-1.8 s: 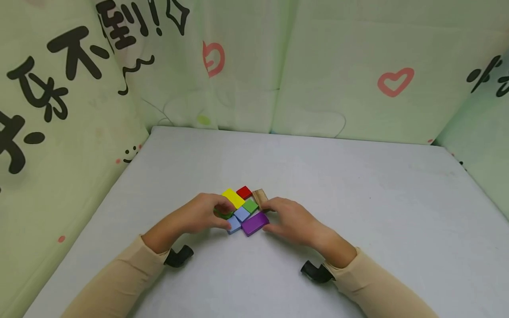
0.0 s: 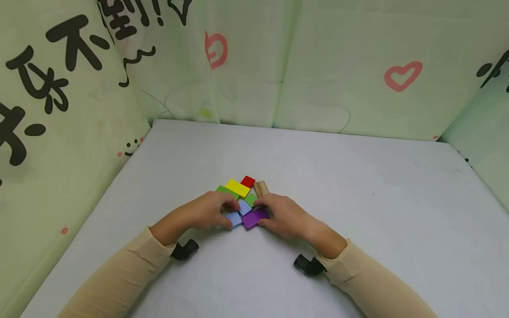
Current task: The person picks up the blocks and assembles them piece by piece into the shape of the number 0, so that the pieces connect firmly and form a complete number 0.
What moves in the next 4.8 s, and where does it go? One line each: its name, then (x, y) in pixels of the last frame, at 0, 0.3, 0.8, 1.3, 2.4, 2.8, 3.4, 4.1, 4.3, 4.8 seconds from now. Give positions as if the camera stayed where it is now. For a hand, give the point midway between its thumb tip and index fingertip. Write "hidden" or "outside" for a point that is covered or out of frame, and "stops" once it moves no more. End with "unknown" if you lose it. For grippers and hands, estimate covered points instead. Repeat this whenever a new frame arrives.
purple rectangular block: (255, 218) (255, 219) (256, 224) (251, 232) (234, 236) (231, 235) (225, 232) stops
light blue square block: (234, 219) (234, 220) (233, 219) (229, 222) (219, 221) (214, 219) stops
left hand: (244, 217) (245, 218) (243, 218) (238, 221) (228, 221) (223, 219) stops
right hand: (263, 212) (263, 214) (265, 219) (263, 229) (245, 235) (242, 234) (236, 230) stops

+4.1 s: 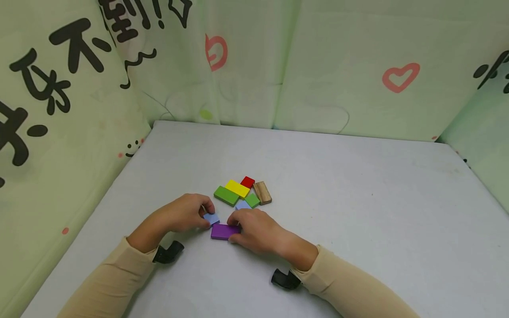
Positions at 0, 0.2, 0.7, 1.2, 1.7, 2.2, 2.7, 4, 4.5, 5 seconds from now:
green square block: (252, 201) (252, 201) (252, 201) (252, 201) (252, 201) (252, 201) (252, 201) (252, 201) (251, 194) (251, 189)
right hand: (236, 230) (236, 230) (236, 230) (237, 230) (236, 230) (236, 229) (237, 229) (252, 210) (251, 206) (251, 202)

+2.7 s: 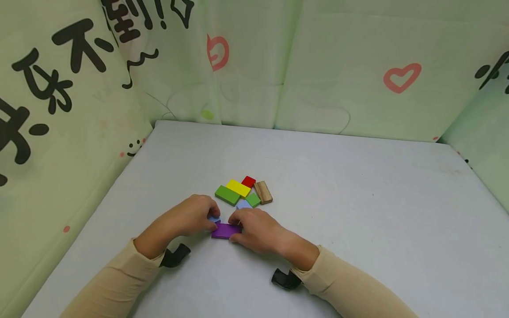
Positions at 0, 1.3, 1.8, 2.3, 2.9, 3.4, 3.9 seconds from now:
green square block: (253, 200) (253, 200) (252, 194) (252, 189) stops
right hand: (237, 229) (252, 210) (252, 206) (252, 202) (251, 203) (253, 202) (257, 200)

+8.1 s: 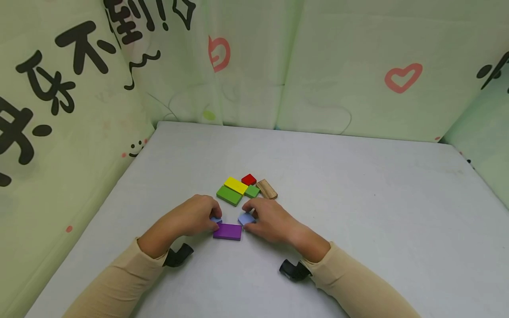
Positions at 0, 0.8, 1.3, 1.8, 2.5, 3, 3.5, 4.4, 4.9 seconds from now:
right hand: (250, 216) (250, 217) (249, 217) (249, 218) (250, 219) (250, 219) (250, 219) (251, 213) (258, 205)

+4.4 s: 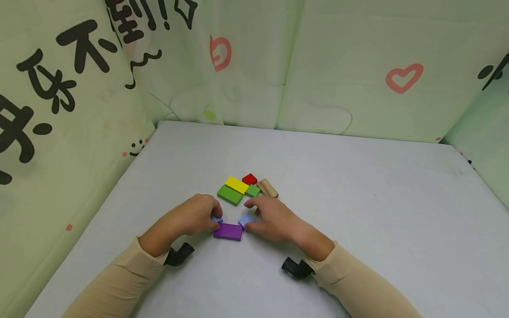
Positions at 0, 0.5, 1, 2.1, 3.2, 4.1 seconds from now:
right hand: (252, 213) (259, 205) (264, 199) (271, 191) stops

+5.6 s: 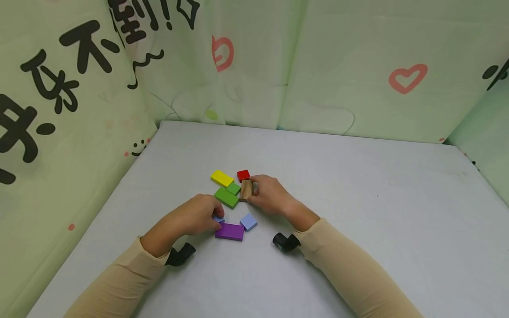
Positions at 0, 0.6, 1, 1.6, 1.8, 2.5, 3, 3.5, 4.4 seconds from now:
natural wood rectangular block: (247, 190) (250, 192) (253, 194) (256, 195) (256, 195) (256, 199) (257, 201) stops
right hand: (255, 187) (261, 189) (263, 190) (265, 192) (265, 192) (265, 196) (266, 198) unknown

